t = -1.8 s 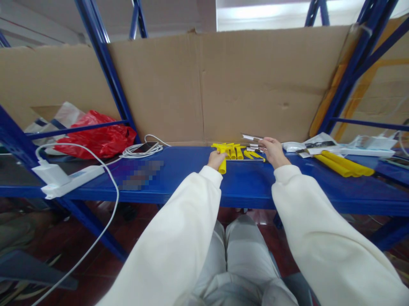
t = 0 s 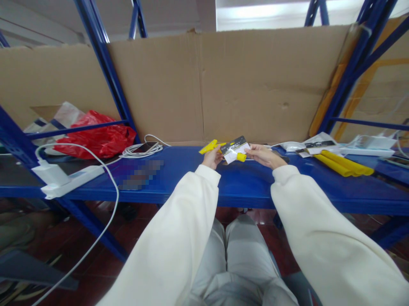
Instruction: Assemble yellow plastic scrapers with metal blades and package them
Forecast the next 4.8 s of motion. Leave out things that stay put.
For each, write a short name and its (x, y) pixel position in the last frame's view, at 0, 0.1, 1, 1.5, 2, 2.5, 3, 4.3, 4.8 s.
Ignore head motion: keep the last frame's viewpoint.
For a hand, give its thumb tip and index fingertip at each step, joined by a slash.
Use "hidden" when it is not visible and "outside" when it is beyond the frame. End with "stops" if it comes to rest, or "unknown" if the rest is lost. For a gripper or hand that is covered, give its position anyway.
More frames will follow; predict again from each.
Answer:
yellow plastic scraper: (225, 152) (231, 154) (247, 159) (243, 161) (242, 164) (244, 164) (249, 158) hidden (317, 157)
black and white packaging card: (235, 150) (233, 151) (236, 142) (229, 144) (224, 149) (226, 151) (232, 143) hidden (302, 145)
right hand: (242, 150)/(249, 150) (240, 151)/(248, 151) (240, 149)/(245, 146) (239, 150)/(243, 144) (233, 161)/(236, 151) (235, 163)/(230, 161) (243, 155)/(231, 150) unknown

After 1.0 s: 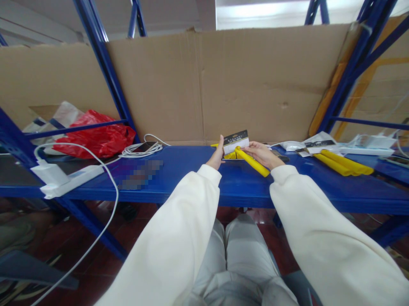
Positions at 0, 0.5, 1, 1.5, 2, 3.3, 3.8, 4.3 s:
yellow plastic scraper: (247, 158) (242, 161) (241, 163) (244, 164) (249, 158) hidden (316, 156) (312, 158)
black and white packaging card: (236, 142) (228, 144) (224, 149) (226, 151) (232, 142) hidden (302, 145) (303, 146)
right hand: (240, 149)/(245, 146) (239, 150)/(243, 144) (233, 161)/(236, 151) (235, 162)/(230, 160) (243, 155)/(231, 149) unknown

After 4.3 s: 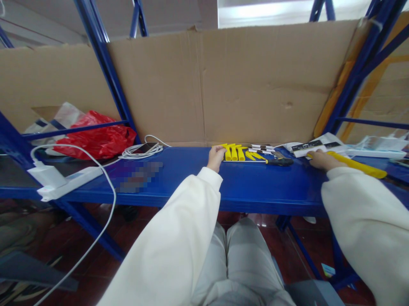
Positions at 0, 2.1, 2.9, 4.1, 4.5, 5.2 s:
black and white packaging card: (308, 148) hidden (298, 153) stops
yellow plastic scraper: hidden hidden (222, 151) (216, 152) (216, 150) (244, 146)
left hand: (226, 150)/(223, 147) (226, 151)/(226, 148) (224, 156)/(225, 152) (220, 159)/(218, 149) (217, 154)/(217, 144) (235, 144)/(232, 142)

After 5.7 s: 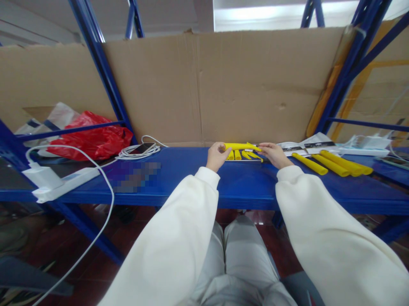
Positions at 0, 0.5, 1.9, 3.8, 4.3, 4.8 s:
yellow plastic scraper: (242, 146) (238, 153) (219, 163) stops
metal scraper blade: hidden hidden hidden hidden (273, 152) (257, 152)
left hand: (229, 148)/(224, 150) (228, 160)/(228, 155) (230, 163)/(230, 159) stops
right hand: (255, 148)/(259, 145) (255, 148)/(258, 145) (268, 157)/(265, 155) unknown

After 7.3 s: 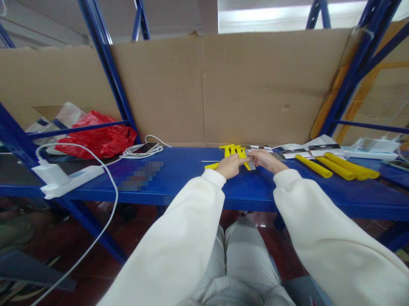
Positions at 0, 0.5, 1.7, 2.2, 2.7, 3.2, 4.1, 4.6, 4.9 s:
small yellow clamp plate: hidden hidden (256, 156) (258, 156) (260, 152) (263, 150) (255, 150) (256, 148) (248, 148)
left hand: (239, 163)/(249, 159) (239, 161)/(247, 157) (235, 161)/(241, 156) (235, 161)/(241, 156) (235, 160)/(240, 156) (235, 161)/(240, 157) (235, 161)/(240, 154) (234, 161)/(238, 150) (235, 161)/(238, 150)
right hand: (243, 154)/(249, 155) (248, 150)/(250, 153) (259, 158)/(259, 159) (264, 158)/(261, 160) (266, 153)/(264, 153) (267, 143)/(264, 144) (255, 150)/(256, 145) (255, 146)/(255, 144) (243, 144)/(252, 149)

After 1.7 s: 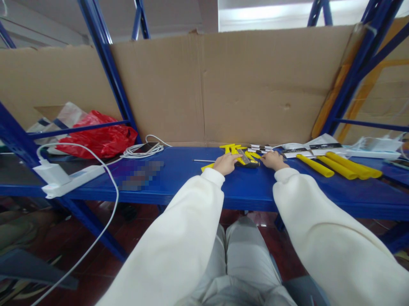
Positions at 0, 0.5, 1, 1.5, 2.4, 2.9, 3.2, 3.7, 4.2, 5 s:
small yellow clamp plate: (257, 156) (258, 155) (260, 151) (263, 150) (256, 149) (257, 148) (249, 148) (244, 155) stops
right hand: (259, 158)/(260, 159) (265, 158)/(262, 159) (267, 152)/(265, 153) (268, 142)/(265, 143) (255, 149)/(257, 145) (255, 146)/(256, 143) (244, 143)/(253, 148) (237, 151)/(245, 154) stops

